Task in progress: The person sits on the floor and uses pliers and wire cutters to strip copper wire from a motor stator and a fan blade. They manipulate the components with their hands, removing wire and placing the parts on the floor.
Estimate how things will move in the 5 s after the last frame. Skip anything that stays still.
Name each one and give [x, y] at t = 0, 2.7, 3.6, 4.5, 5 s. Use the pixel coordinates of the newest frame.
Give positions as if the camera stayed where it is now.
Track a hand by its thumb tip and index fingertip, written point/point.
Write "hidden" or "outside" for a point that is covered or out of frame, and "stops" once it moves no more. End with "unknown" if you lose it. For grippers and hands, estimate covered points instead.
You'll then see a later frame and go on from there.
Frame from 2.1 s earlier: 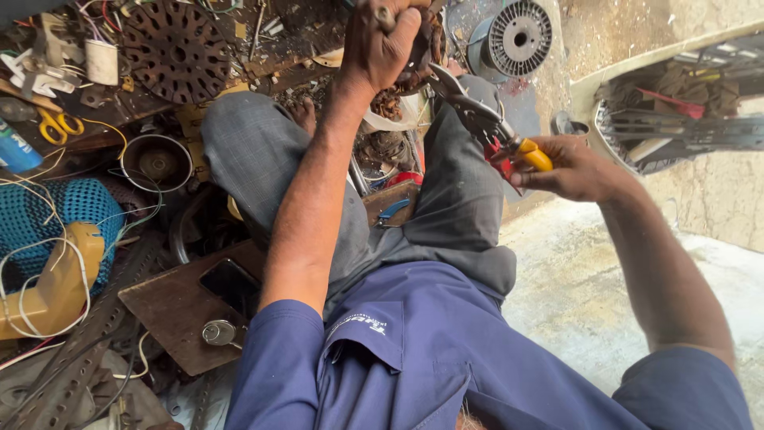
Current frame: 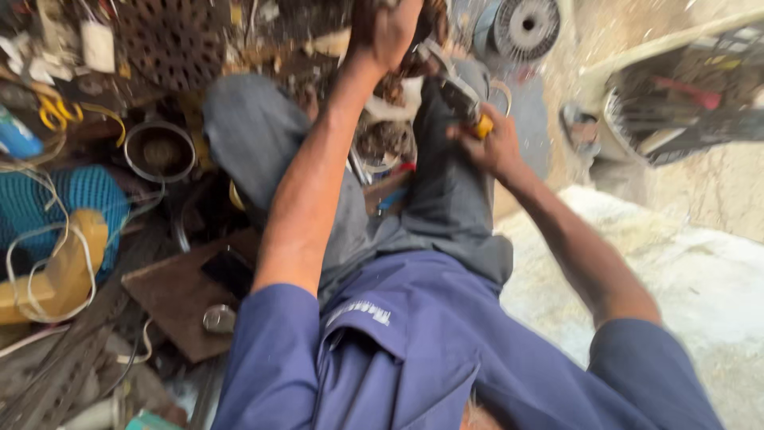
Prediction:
motor stator with copper windings: [418, 24] [416, 37] [403, 27] [428, 41] [413, 35]
snips with red and yellow handles: [461, 98] [488, 132] [476, 126] [475, 122] [466, 116]
left hand: [414, 2]/[400, 15] outside/[404, 10] outside/[380, 12] [422, 21]/outside [407, 8]/outside
right hand: [454, 125]/[463, 115] [506, 197]/[499, 170] [502, 193]/[490, 172] [479, 170]/[480, 143] [464, 144]/[482, 134]

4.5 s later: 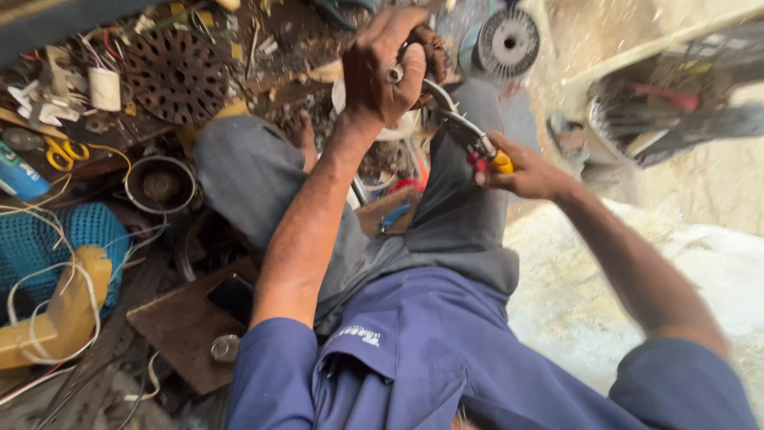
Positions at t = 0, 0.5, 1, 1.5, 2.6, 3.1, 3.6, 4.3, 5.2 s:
motor stator with copper windings: [418, 62] [403, 58] [421, 64] [402, 47] hidden hidden [405, 47] [367, 34] [387, 50]
snips with red and yellow handles: [468, 135] [458, 130] [464, 133] [453, 124] [460, 119] [449, 117] [458, 113] [454, 136] [510, 132]
left hand: [412, 45]/[419, 24] [396, 34]/[405, 18] [397, 50]/[423, 25] [392, 30]/[405, 12] unknown
right hand: [476, 181]/[474, 155] [458, 157]/[475, 147] [465, 177]/[464, 159] [460, 156]/[468, 151] [459, 157]/[466, 154] [442, 130]/[453, 125] [464, 154]/[468, 149] [462, 151]/[478, 131] [499, 165]/[489, 152]

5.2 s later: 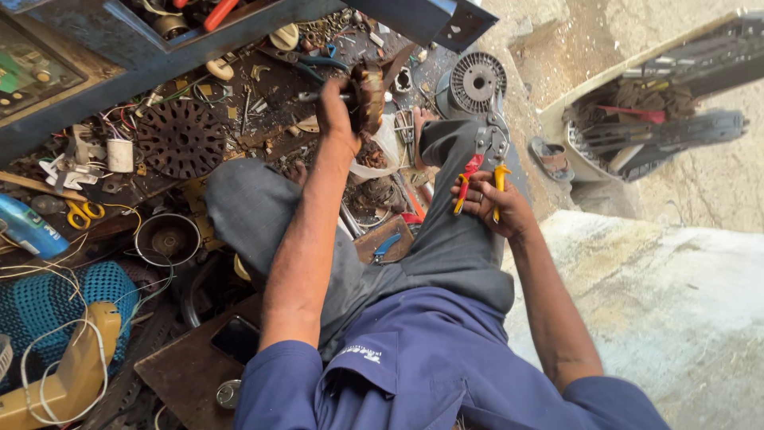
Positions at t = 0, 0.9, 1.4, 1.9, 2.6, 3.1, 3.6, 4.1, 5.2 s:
motor stator with copper windings: [366, 96] [384, 56] [384, 63] [381, 63] [383, 64] [384, 65] [394, 70] [377, 97] [378, 107]
snips with red and yellow handles: [488, 155] [505, 148] [510, 153] [510, 151] [510, 151] [510, 151] [511, 150] [465, 170] [441, 174]
left hand: [336, 68]/[363, 72] [351, 39]/[382, 37] [356, 45]/[378, 44] [353, 44]/[375, 39] [355, 45]/[374, 42] [357, 46]/[376, 45] [373, 49]/[371, 29] [367, 73]/[367, 51] [391, 92]/[379, 58]
right hand: [483, 186]/[472, 176] [510, 169]/[490, 159] [516, 170]/[497, 162] [517, 168]/[498, 160] unknown

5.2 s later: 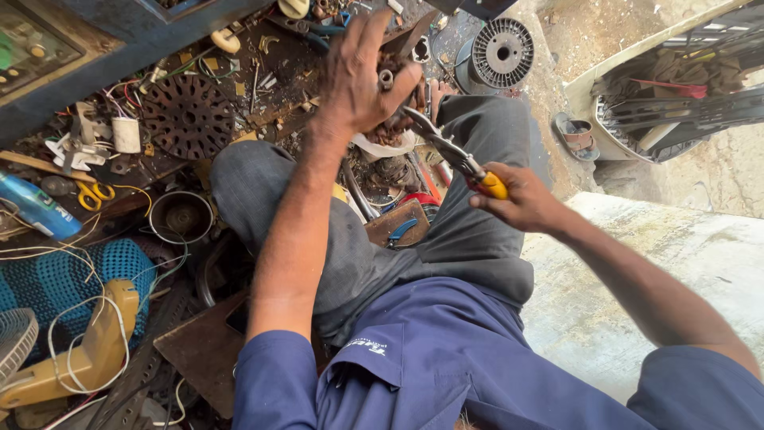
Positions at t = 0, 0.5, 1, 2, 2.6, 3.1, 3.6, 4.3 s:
motor stator with copper windings: [392, 84] [418, 89] [388, 77] [383, 64] [391, 54] [410, 65] [379, 51] [393, 68]
snips with red and yellow handles: [456, 155] [463, 156] [449, 141] [441, 130] [437, 120] [448, 136] [466, 129] [483, 149]
left hand: [405, 68]/[394, 29] [410, 83]/[405, 46] [375, 59]/[369, 37] [370, 39]/[365, 8] [374, 40]/[376, 27] [383, 44]/[399, 17] [338, 22]/[357, 25] [377, 47]/[372, 40]
right hand: [469, 203]/[477, 185] [470, 193]/[476, 177] [459, 169]/[471, 157] [449, 164]/[453, 156] [435, 142]/[451, 133] [456, 170]/[467, 148] [476, 144]/[502, 135] [497, 205]/[489, 183]

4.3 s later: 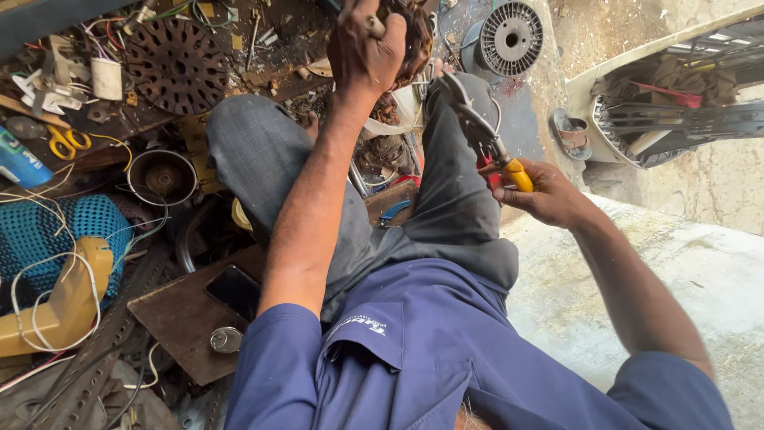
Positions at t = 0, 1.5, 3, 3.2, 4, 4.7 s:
motor stator with copper windings: [402, 42] [405, 52] hidden [394, 31] [393, 29] [391, 14]
snips with red and yellow handles: [485, 137] [454, 130] [449, 109] [442, 105] [442, 99] [485, 126]
left hand: [388, 17]/[383, 8] [398, 34]/[401, 2] unknown
right hand: [493, 196]/[486, 173] [461, 167]/[464, 164] [433, 146]/[441, 142] [439, 138]/[454, 126] [440, 116]/[458, 113] [488, 155]/[500, 156]

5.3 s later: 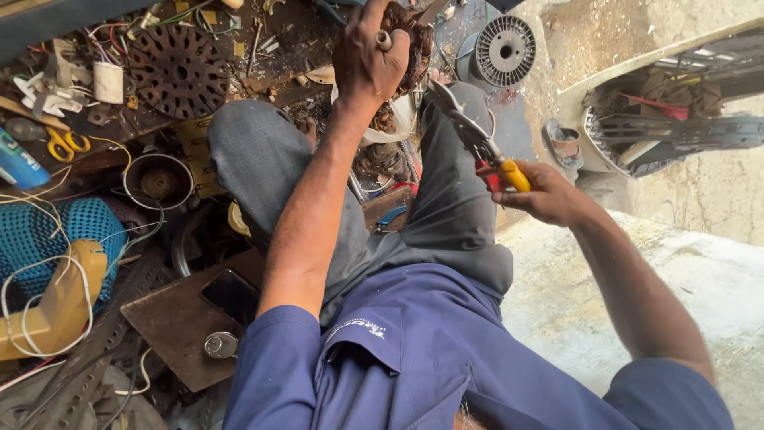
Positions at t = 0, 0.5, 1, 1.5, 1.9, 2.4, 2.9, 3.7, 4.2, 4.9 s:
motor stator with copper windings: [401, 48] [403, 45] [400, 42] [413, 51] [397, 37] [415, 37] [401, 42] [409, 53] [409, 40] [392, 33]
snips with red and yellow handles: [477, 140] [469, 134] [467, 128] [463, 127] [444, 113] [466, 115] [448, 108] [449, 109] [463, 108] [451, 103]
left hand: [393, 31]/outside [394, 30]/outside [387, 25]/outside [409, 39]/[413, 11] [399, 34]/[400, 23] [406, 35]/outside [403, 29]/[409, 11] [410, 26]/[409, 22] [400, 24]/outside [395, 14]/[397, 2]
right hand: [493, 201]/[484, 174] [489, 193]/[478, 171] [489, 187]/[475, 165] [479, 173]/[477, 141] [445, 143]/[455, 131] [476, 157]/[471, 140] [447, 136]/[463, 123] [445, 142]/[450, 135] [470, 150]/[473, 150] [447, 135]/[461, 130]

